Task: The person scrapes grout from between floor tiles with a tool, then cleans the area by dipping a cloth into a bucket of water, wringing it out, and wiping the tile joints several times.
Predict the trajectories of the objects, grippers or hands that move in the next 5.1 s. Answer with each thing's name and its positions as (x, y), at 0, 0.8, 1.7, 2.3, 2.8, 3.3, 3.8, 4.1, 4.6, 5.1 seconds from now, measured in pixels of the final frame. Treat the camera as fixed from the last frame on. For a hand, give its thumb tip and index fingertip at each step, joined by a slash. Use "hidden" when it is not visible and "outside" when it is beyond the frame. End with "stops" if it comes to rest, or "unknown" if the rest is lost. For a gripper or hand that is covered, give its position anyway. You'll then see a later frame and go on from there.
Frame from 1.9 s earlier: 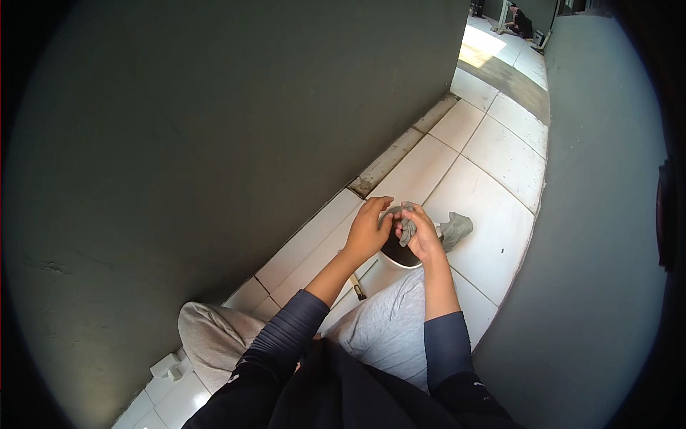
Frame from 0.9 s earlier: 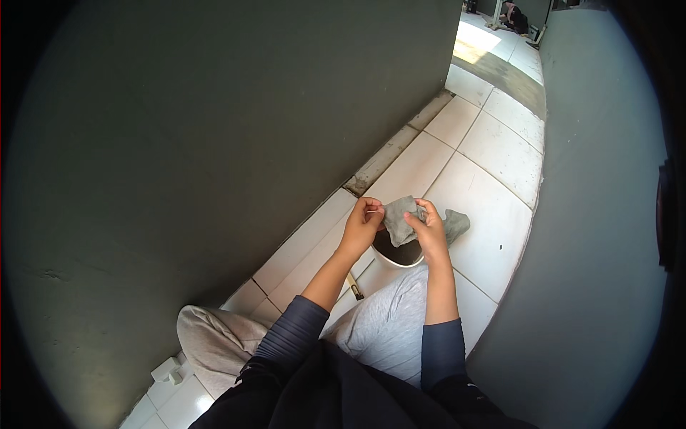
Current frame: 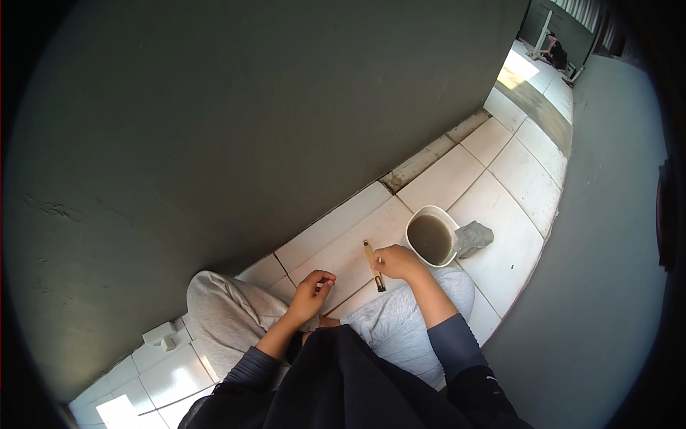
small white sponge block: (167, 343) (167, 343) (171, 345) (165, 324) (332, 273) (426, 235) (438, 233) (426, 241) (425, 243) (423, 226)
left hand: (331, 283)/(334, 278) (333, 277)/(337, 273) (177, 342)/(167, 349) (173, 334)/(154, 316) (327, 289)/(318, 251) (425, 250)/(433, 223) (435, 228)/(428, 221) (422, 232)/(420, 227) (415, 232)/(414, 233) (431, 230)/(429, 217)
right hand: (374, 269)/(380, 266) (434, 217)/(435, 208) (236, 286)/(231, 286) (285, 285)/(280, 280) (368, 275)/(368, 249) (487, 228)/(485, 225) (440, 239)/(445, 222) (430, 247)/(431, 233) (428, 250)/(429, 238) (462, 227)/(476, 215)

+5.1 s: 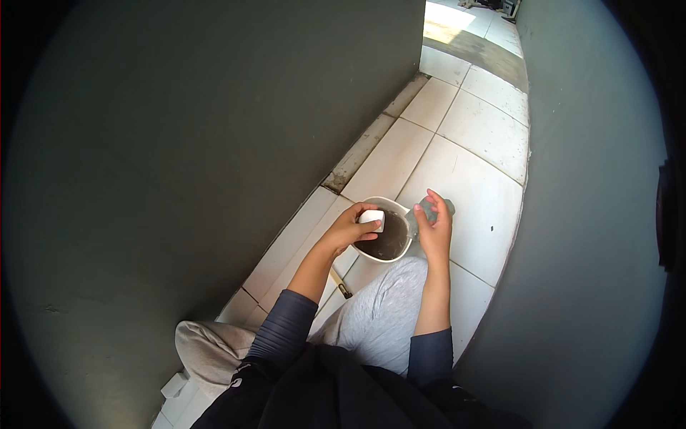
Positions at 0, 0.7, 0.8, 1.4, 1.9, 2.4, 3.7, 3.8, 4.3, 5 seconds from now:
grey cloth: (424, 213) (421, 211) (408, 208) (370, 229) (376, 229) (371, 225) (320, 270) (322, 267) (324, 260) (322, 273)
small white sponge block: (372, 221) (369, 222) (365, 220) (348, 211) (352, 214) (327, 218) (304, 265) (305, 266) (308, 271) (291, 268)
left hand: (381, 222)/(379, 209) (376, 233)/(371, 204) (375, 232)/(367, 205) (355, 214)/(355, 199) (360, 221)/(361, 206) (345, 228)/(337, 206) (318, 283)/(313, 254) (317, 285)/(313, 255) (320, 289)/(318, 255) (306, 291)/(303, 248)
right hand: (416, 209)/(430, 190) (427, 212)/(436, 206) (421, 209)/(428, 204) (385, 219)/(376, 205) (388, 216)/(392, 206) (375, 228)/(386, 221) (321, 282)/(319, 271) (320, 279)/(319, 269) (325, 260)/(324, 250) (318, 258)/(312, 253)

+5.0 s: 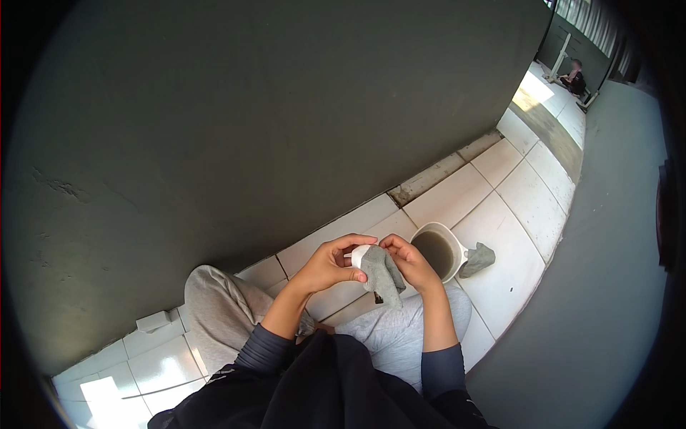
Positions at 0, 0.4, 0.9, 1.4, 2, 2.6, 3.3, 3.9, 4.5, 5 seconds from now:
grey cloth: (382, 271) (385, 245) (383, 237) (385, 241) (378, 236) (444, 235) (446, 253) (453, 243) (377, 217) (364, 224)
small white sponge block: (360, 256) (352, 230) (353, 223) (361, 239) (354, 239) (429, 233) (436, 238) (441, 242) (368, 223) (358, 228)
left hand: (367, 283)/(376, 243) (369, 240)/(360, 216) (371, 227)/(357, 211) (376, 250)/(368, 225) (366, 253)/(362, 227) (431, 248)/(422, 208) (428, 260)/(425, 258) (409, 244)/(420, 233) (314, 256)/(319, 248) (317, 270)/(321, 264)
right hand: (379, 257)/(375, 250) (383, 255)/(371, 242) (381, 247)/(374, 237) (390, 245)/(380, 249) (383, 250)/(369, 247) (439, 228)/(440, 227) (437, 263)/(446, 243) (447, 242)/(460, 231) (366, 223)/(371, 210) (364, 229)/(363, 214)

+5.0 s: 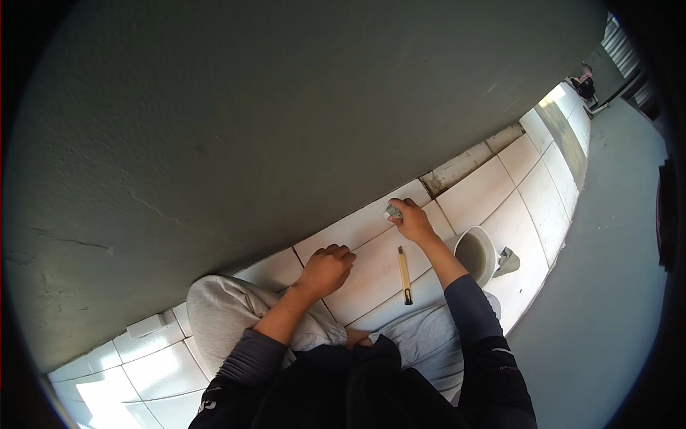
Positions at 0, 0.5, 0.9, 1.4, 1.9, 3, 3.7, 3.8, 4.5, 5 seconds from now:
grey cloth: (394, 211) (404, 206) (397, 208) (391, 215) (382, 214) (377, 219) (369, 224) (381, 218) (384, 218) (367, 226)
left hand: (348, 267)/(352, 259) (343, 261)/(338, 259) (340, 258)/(334, 256) (322, 262)/(324, 255) (328, 260)/(330, 255) (337, 257)/(332, 253) stops
right hand: (395, 216)/(394, 199) (401, 211)/(402, 195) (393, 215)/(392, 200) (390, 222)/(387, 207) (374, 222)/(375, 211) (370, 233)/(374, 212) (366, 235)/(373, 212) (376, 229)/(382, 204) (379, 229)/(383, 201) (366, 237)/(371, 209)

